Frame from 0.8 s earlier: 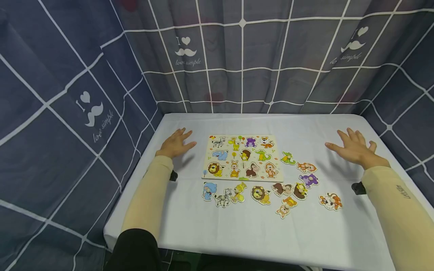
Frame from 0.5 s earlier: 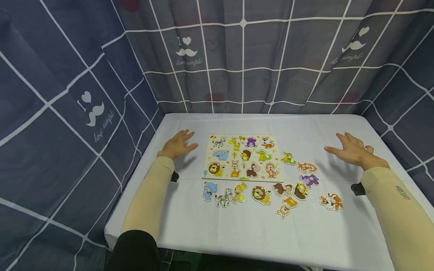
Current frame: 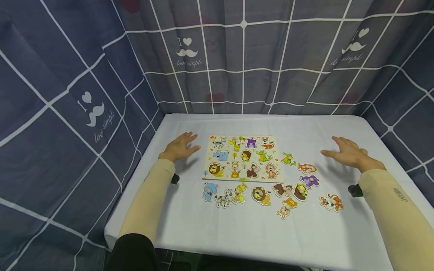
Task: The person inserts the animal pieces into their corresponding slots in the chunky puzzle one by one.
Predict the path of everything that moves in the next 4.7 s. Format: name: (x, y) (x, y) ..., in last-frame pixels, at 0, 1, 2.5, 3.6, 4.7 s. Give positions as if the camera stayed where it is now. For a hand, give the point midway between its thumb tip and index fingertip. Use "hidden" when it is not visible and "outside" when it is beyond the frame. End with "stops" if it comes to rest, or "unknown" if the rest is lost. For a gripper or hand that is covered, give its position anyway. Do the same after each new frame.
left hand: (196, 141) (199, 150) (206, 164) (206, 167) (206, 168)
right hand: (330, 143) (315, 148) (303, 155) (296, 158) (291, 160)

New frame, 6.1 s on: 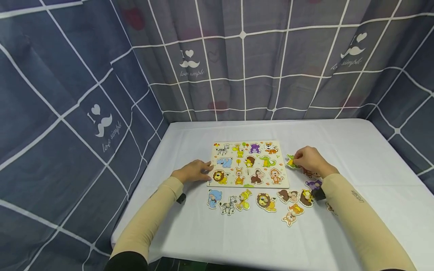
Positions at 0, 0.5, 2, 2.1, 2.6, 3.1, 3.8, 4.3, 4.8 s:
green crocodile puzzle piece: (291, 162) (289, 160) (276, 159) (276, 159) (272, 158) (268, 159) stops
right hand: (295, 163) (292, 160) (279, 159) (279, 159) (275, 159) (272, 159) stops

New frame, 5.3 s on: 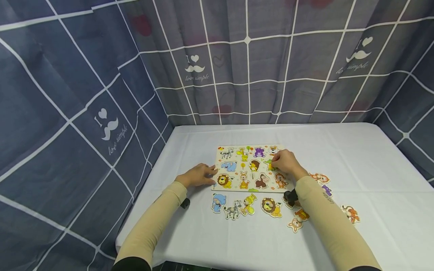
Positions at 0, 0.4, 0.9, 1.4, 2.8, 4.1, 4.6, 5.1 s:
orange monkey puzzle piece: (319, 178) (319, 178) (319, 178) (319, 178) (316, 177) (314, 178) (310, 177) (303, 175)
right hand: (272, 165) (272, 166) (275, 164) (292, 163) (318, 178) (316, 178) (310, 176) (303, 173)

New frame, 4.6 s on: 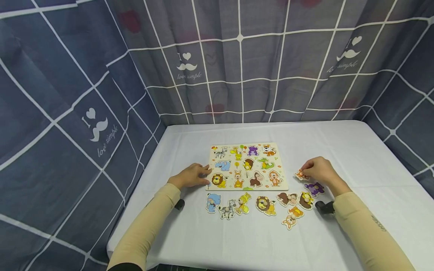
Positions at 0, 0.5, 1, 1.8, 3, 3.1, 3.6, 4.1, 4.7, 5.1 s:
orange monkey puzzle piece: (303, 175) (296, 173) (289, 173) (279, 175) (276, 178) stops
right hand: (303, 174) (296, 171) (288, 172) (278, 175) (273, 181) (273, 181) (274, 181) (274, 181) (285, 179) (287, 187)

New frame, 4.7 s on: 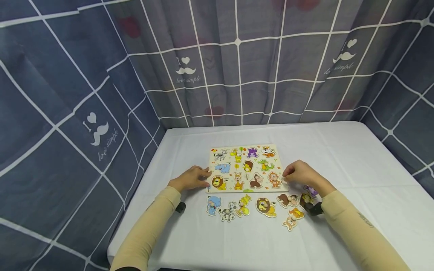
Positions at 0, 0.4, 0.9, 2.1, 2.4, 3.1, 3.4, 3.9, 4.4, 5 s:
brown gorilla puzzle piece: (288, 201) (288, 201) (288, 201) (287, 201) (287, 201) (286, 200) (286, 199) (283, 199) (280, 198) (275, 196)
right hand: (284, 180) (287, 188) (289, 199) (289, 203) (291, 204) (291, 202) (291, 200) (287, 200) (282, 198) (276, 196)

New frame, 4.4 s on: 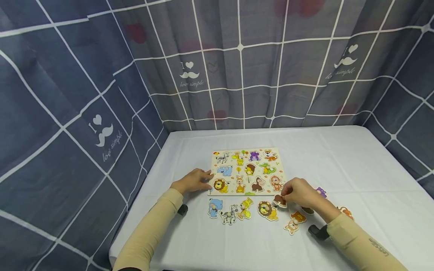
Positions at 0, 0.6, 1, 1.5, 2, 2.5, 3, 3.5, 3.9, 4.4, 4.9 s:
brown gorilla puzzle piece: (281, 201) (277, 199) (273, 199) (270, 197) (268, 196) (264, 192) (261, 190) (259, 190) stops
right hand: (284, 202) (278, 199) (274, 197) (271, 196) (269, 194) (267, 191) (263, 190) (261, 189) stops

